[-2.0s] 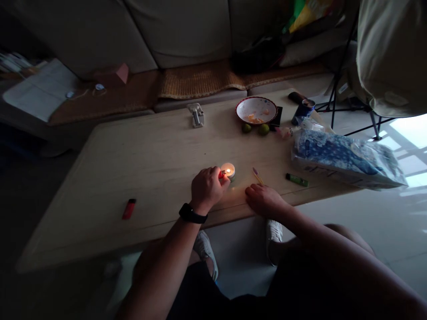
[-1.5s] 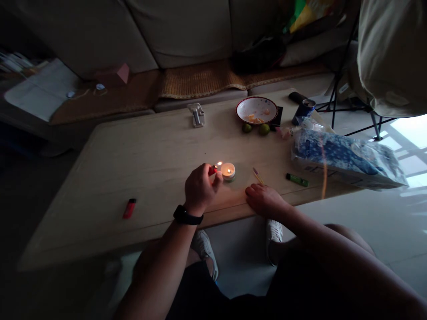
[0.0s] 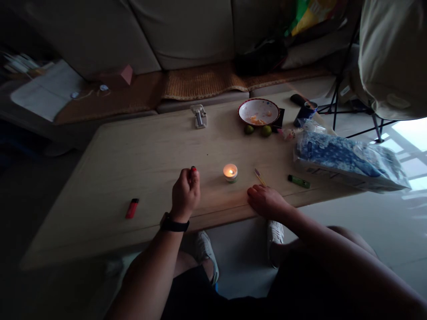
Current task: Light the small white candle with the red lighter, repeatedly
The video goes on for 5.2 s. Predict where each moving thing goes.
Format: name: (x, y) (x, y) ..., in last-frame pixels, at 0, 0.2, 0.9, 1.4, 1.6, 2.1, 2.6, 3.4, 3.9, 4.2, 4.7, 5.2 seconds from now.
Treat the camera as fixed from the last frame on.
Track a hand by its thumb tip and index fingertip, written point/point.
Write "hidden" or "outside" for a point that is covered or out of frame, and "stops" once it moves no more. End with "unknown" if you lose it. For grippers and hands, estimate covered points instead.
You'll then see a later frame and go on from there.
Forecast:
red lighter with metal top: (193, 171) (193, 170) (196, 172) (218, 177) (220, 177) (224, 176) (198, 170) (191, 174) (191, 173) (192, 173) (192, 172) (210, 174)
left hand: (196, 173)/(195, 179) (197, 173)/(195, 179) (199, 174)/(198, 179) (224, 175)/(218, 179) (223, 177)/(219, 180) (225, 177)/(222, 179) (202, 171)/(202, 174) (193, 175)/(194, 178) (194, 173)/(194, 179) (194, 173)/(194, 179) (196, 174)/(196, 179) (215, 176)/(211, 181)

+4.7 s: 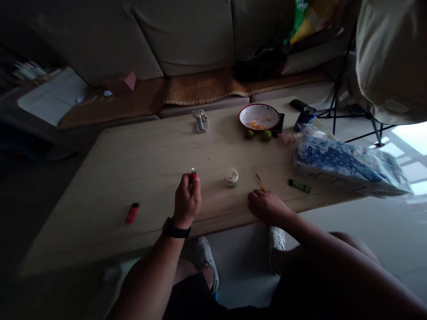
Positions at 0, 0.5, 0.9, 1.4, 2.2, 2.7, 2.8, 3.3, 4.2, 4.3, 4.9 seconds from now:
red lighter with metal top: (193, 177) (211, 179) (219, 183) (226, 180) (221, 177) (221, 180) (224, 180) (227, 179) (223, 179) (217, 178) (192, 177)
left hand: (197, 178)/(197, 183) (216, 180)/(212, 185) (225, 184)/(218, 187) (228, 181)/(224, 183) (225, 180)/(221, 181) (225, 182)/(221, 183) (227, 182)/(222, 183) (229, 181)/(224, 183) (226, 182)/(221, 182) (221, 182)/(217, 181) (195, 179)/(193, 183)

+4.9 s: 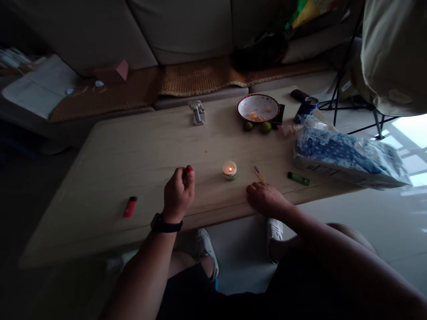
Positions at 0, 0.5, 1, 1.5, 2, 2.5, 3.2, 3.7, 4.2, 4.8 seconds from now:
red lighter with metal top: (189, 170) (190, 171) (190, 172) (191, 173) (193, 174) (206, 176) (224, 173) (225, 172) (225, 172) (212, 173)
left hand: (192, 172)/(190, 177) (196, 174)/(191, 177) (197, 174)/(192, 177) (197, 174)/(192, 178) (198, 175)/(194, 180) (213, 176)/(207, 181) (225, 175)/(222, 176) (226, 174)/(223, 176) (226, 174)/(223, 175) (216, 177)/(212, 176)

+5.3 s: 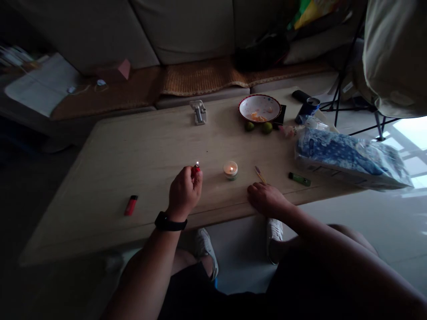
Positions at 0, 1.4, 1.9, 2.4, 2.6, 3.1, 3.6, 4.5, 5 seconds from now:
red lighter with metal top: (196, 169) (196, 169) (196, 169) (196, 169) (196, 169) (196, 170) (197, 171) (205, 179) (207, 181)
left hand: (201, 173)/(198, 173) (199, 171)/(196, 174) (200, 172)/(196, 174) (200, 172)/(196, 174) (200, 172)/(196, 174) (200, 172)/(196, 175) (202, 173)/(198, 176) (204, 183)/(206, 177) (205, 184)/(208, 181)
right hand: (250, 196)/(251, 196) (250, 196)/(252, 196) (250, 196)/(251, 196) (250, 196)/(251, 196) (249, 196)/(252, 197) (250, 196)/(252, 197) (250, 196)/(251, 197) (250, 196)/(251, 196) (258, 181)/(258, 181)

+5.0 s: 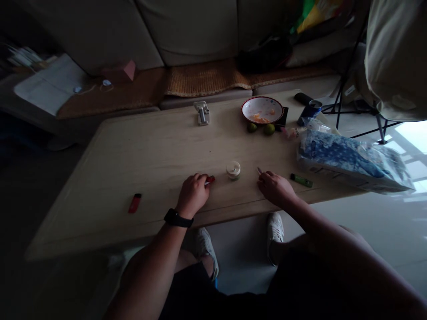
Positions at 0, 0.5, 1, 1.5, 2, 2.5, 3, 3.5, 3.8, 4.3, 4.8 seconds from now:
burnt match stub: (234, 168) (234, 168) (234, 168) (234, 169) (233, 169) (234, 168) (233, 168) (232, 169) (233, 169) (210, 154) (92, 204)
right hand: (260, 182)/(260, 182) (248, 182)/(247, 178) (236, 177)/(235, 166) (236, 176)/(235, 169) (235, 177)/(234, 170) (235, 177)/(235, 170) (235, 176)/(234, 171) (235, 176)/(234, 171) (235, 176)/(234, 171) (235, 178)/(234, 170) (238, 175)/(239, 171)

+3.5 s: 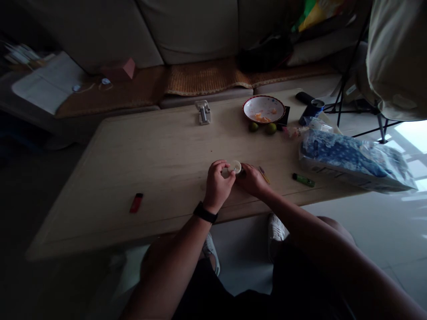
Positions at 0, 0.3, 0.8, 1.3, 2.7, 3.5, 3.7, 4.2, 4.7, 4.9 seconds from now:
pink-tipped matchstick: (263, 172) (263, 172) (263, 172) hidden (265, 164) (235, 164) stops
burnt match stub: (234, 168) (235, 169) (212, 153) (94, 203) hidden hidden hidden hidden hidden hidden
left hand: (232, 171)/(230, 167) (234, 171)/(232, 169) (215, 156)/(208, 156) (104, 205)/(93, 211) (220, 170)/(221, 171) (239, 172)/(236, 159) stops
right hand: (236, 176)/(236, 171) (237, 176)/(235, 170) (236, 177)/(235, 170) (240, 175)/(240, 170) (270, 165)/(269, 169) (240, 165)/(238, 165) (241, 166)/(238, 166) (240, 165)/(238, 165) (240, 168)/(236, 169) (241, 169)/(238, 169)

